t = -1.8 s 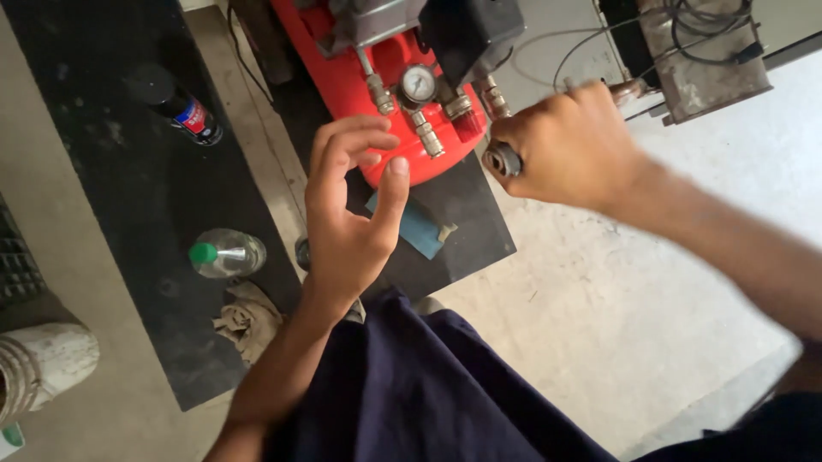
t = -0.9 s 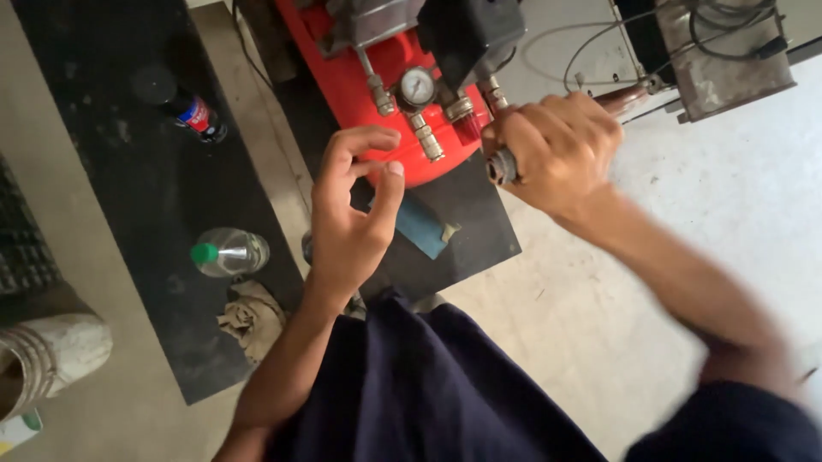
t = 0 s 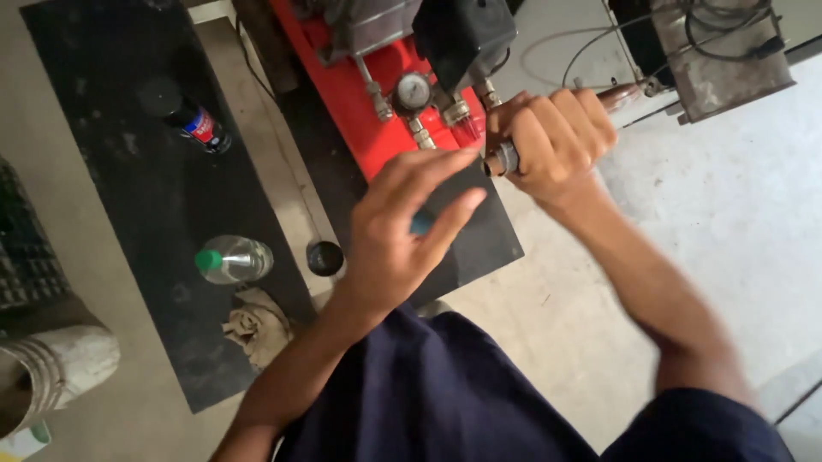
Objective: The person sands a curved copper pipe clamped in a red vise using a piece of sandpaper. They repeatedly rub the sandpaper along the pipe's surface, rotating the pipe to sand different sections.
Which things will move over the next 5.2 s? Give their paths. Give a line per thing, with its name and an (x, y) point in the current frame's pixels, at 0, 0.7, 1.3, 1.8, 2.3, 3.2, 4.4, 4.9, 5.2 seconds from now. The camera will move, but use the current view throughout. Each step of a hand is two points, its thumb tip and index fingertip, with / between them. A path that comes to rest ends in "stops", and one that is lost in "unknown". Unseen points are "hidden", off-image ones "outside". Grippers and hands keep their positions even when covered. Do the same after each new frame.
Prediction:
grey sandpaper sheet with blue back: (510, 155) (559, 122) (563, 136) (574, 123) (615, 152) (551, 206) (506, 224) (507, 236) (584, 215)
left hand: (471, 187)/(468, 158) (498, 170)/(495, 158) (499, 182)/(495, 159) (501, 171)/(501, 152) (599, 165)/(594, 104) (509, 194)/(503, 199) (498, 226)/(474, 201) (509, 240)/(504, 216) (538, 254)/(563, 228)
right hand: (513, 114)/(520, 144) (546, 91)/(566, 117) (562, 145)/(563, 138) (542, 143)/(572, 99) (620, 193)/(634, 189) (541, 270)/(556, 261) (514, 240)/(514, 234) (523, 252)/(544, 219) (603, 206)/(592, 196)

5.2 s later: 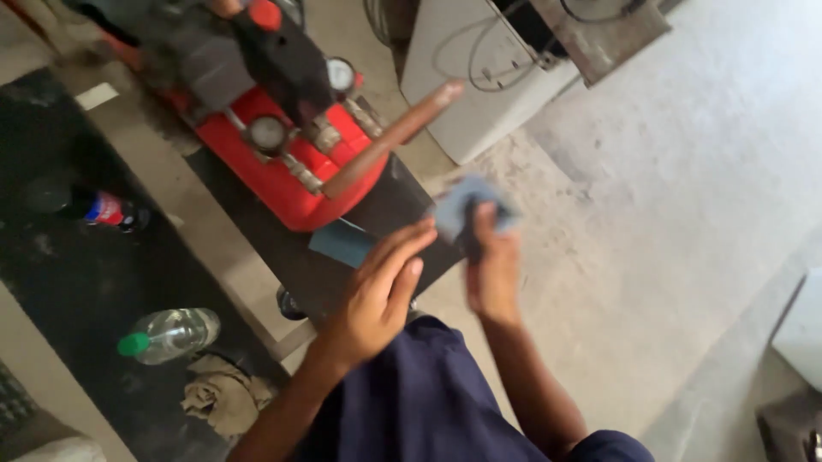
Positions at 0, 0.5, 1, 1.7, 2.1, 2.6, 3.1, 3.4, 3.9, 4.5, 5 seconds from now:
grey sandpaper sheet with blue back: (470, 209) (383, 142) (438, 99) (457, 150) (418, 180) (431, 177) (429, 204) (391, 196) (372, 186) (335, 145) (434, 196)
left hand: (417, 262)/(435, 231) (328, 275)/(348, 258) (323, 244)/(313, 205) (402, 204)/(406, 187) (411, 229)/(403, 215) (387, 237)/(391, 230) (310, 229)/(315, 216) (303, 207)/(302, 184) (255, 204)/(286, 172) (248, 258)/(286, 231) (208, 291)/(243, 278)
right hand: (480, 197)/(476, 189) (379, 207)/(353, 109) (443, 116)/(454, 72) (463, 151)/(474, 99) (400, 190)/(379, 130) (446, 119)/(390, 134) (353, 197)/(391, 149) (382, 140)/(410, 153) (362, 122)/(407, 154) (380, 156)/(396, 151) (304, 116)/(370, 154)

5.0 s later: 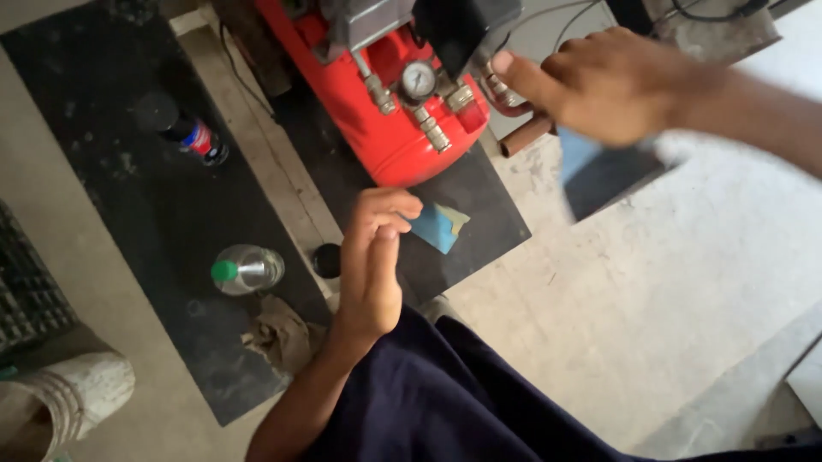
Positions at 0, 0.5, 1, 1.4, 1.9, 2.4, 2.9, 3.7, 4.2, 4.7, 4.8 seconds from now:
grey sandpaper sheet with blue back: (604, 169) (495, 134) (556, 203) (477, 159) (586, 101) (580, 115) (507, 157) (576, 204) (561, 224) (541, 239) (535, 223)
left hand: (386, 227)/(408, 221) (370, 228)/(397, 206) (382, 232)/(408, 208) (392, 236)/(417, 218) (364, 222)/(391, 203) (382, 198)/(401, 168) (421, 182)/(446, 158) (585, 193)/(558, 159) (594, 261)/(589, 184) (534, 197)/(527, 230) (531, 198)/(519, 228)
right hand: (498, 65)/(525, 118) (578, 97)/(569, 117) (480, 104)/(519, 127) (539, 132)/(520, 139) (625, 111)/(587, 81) (625, 106)/(589, 83) (522, 185)/(519, 150) (573, 244)/(575, 227) (567, 221)/(588, 204) (556, 228)/(545, 222) (554, 229)/(545, 230)

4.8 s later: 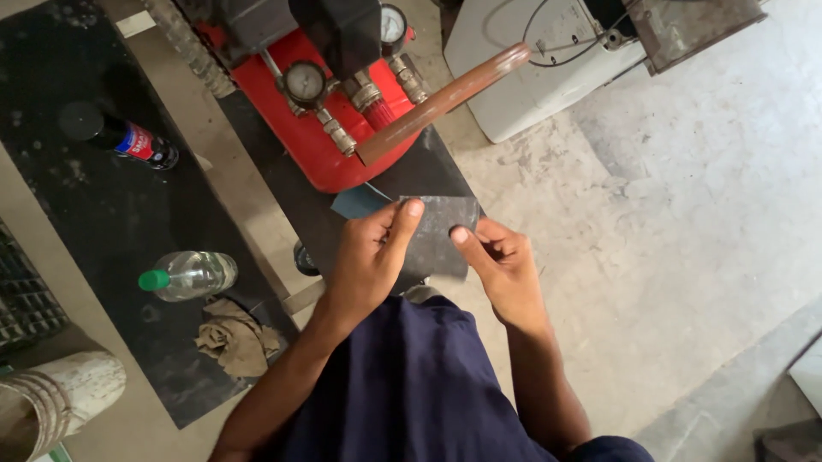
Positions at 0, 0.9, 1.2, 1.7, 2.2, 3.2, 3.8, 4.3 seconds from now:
grey sandpaper sheet with blue back: (437, 235) (446, 88) (428, 92) (497, 55) (421, 127) (414, 139) (402, 155) (394, 144)
left hand: (420, 210)/(416, 241) (281, 161)/outside (301, 136)/outside (295, 139)/outside (331, 156)/outside (349, 147)/(349, 103) (358, 203)/(359, 157) (309, 230)/(315, 199)
right hand: (462, 239)/(454, 241) (411, 160)/(379, 118) (397, 178)/(380, 128) (494, 111)/(469, 68) (392, 180)/(386, 137) (415, 152)/(399, 141) (396, 167)/(425, 141) (356, 105)/(408, 140)

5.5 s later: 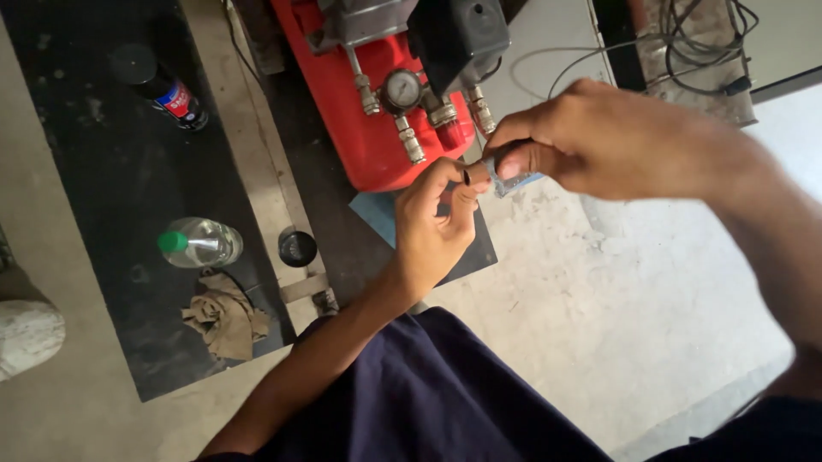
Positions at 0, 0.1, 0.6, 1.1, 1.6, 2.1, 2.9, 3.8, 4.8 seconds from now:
grey sandpaper sheet with blue back: (511, 171) (511, 166) (536, 167) (556, 184) (531, 158) (553, 186) (555, 172) (539, 166) (525, 158)
left hand: (467, 179)/(470, 191) (476, 178)/(469, 192) (532, 184)/(513, 164) (544, 194)/(513, 186) (482, 195)/(499, 171) (562, 212)/(533, 225) (535, 181)/(512, 211) (538, 180)/(502, 197) (508, 182)/(482, 206)
right hand: (506, 169)/(484, 165) (504, 171)/(481, 167) (540, 165)/(518, 158) (558, 168)/(559, 178) (577, 152)/(564, 153) (562, 192)/(580, 189) (552, 178)/(564, 192) (561, 165)/(545, 170) (557, 156)/(552, 151)

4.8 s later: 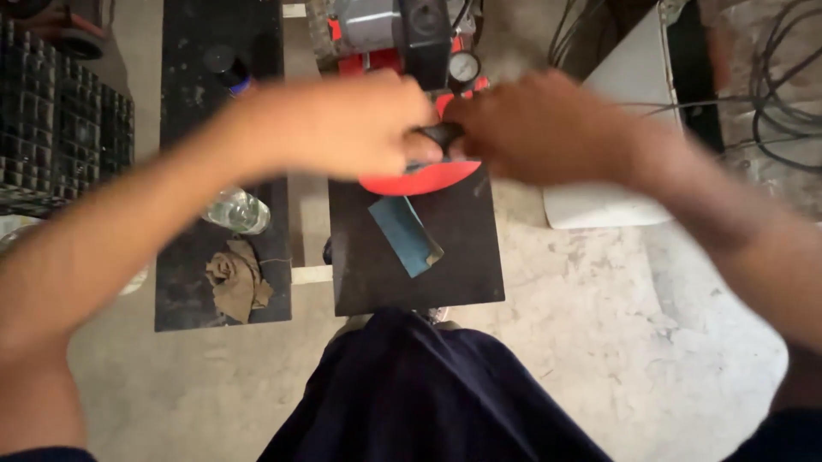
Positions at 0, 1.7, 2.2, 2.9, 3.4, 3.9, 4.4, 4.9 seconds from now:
grey sandpaper sheet with blue back: (439, 141) (351, 130) (569, 160) (404, 146) (565, 221) (474, 234) (599, 143) (556, 123)
left hand: (420, 162)/(390, 180) (285, 137)/(301, 100) (292, 125)/(310, 100) (350, 114)/(353, 85) (370, 138)/(372, 134) (469, 218)/(456, 219) (413, 188)/(411, 191) outside
right hand: (470, 144)/(474, 142) (339, 150)/(346, 118) (559, 180)/(617, 169) (487, 212)/(500, 176) (588, 222)/(601, 213) (512, 240)/(499, 224) (614, 145)/(605, 130) (578, 159)/(555, 130)

